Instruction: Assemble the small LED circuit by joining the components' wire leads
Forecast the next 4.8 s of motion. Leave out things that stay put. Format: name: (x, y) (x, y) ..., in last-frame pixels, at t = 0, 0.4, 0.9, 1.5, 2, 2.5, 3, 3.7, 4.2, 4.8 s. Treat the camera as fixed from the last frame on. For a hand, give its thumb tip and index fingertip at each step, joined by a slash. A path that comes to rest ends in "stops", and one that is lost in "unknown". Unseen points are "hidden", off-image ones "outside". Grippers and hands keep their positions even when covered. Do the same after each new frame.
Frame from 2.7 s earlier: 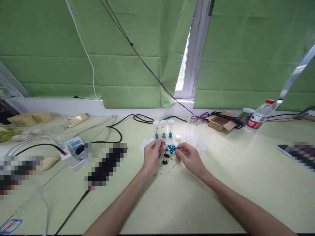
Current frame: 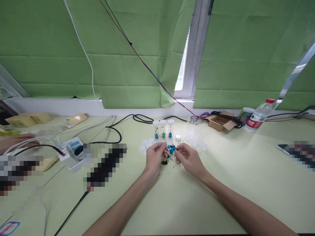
left hand: (168, 142)/(167, 147) (168, 142)/(167, 147) (169, 142)/(167, 147) (169, 143)/(167, 145) (168, 143)/(167, 144) (168, 143)/(167, 143) (166, 144)/(167, 143) (159, 143)/(163, 145) (157, 139)/(164, 144) (156, 137)/(164, 144)

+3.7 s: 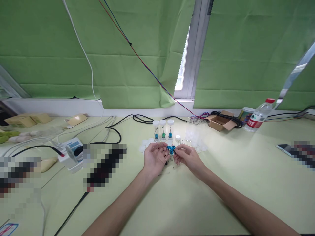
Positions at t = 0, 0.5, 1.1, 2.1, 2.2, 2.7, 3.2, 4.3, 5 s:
left hand: (159, 143)/(163, 145) (156, 139)/(164, 144) (156, 138)/(164, 144) (160, 139)/(160, 146) stops
right hand: (175, 151)/(177, 153) (175, 151)/(176, 154) (175, 150)/(177, 153) (180, 145)/(180, 149) stops

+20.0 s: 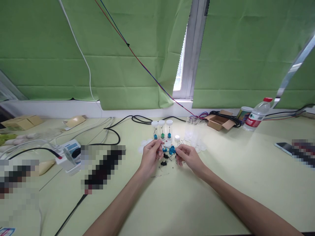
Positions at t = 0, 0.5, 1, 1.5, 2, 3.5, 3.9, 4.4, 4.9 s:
left hand: (162, 139)/(163, 145) (165, 141)/(164, 145) (166, 141)/(166, 143) (166, 142)/(167, 143) (165, 142)/(165, 145) (168, 142)/(168, 144) (166, 141)/(168, 148) (165, 141)/(164, 138) (165, 141)/(163, 145)

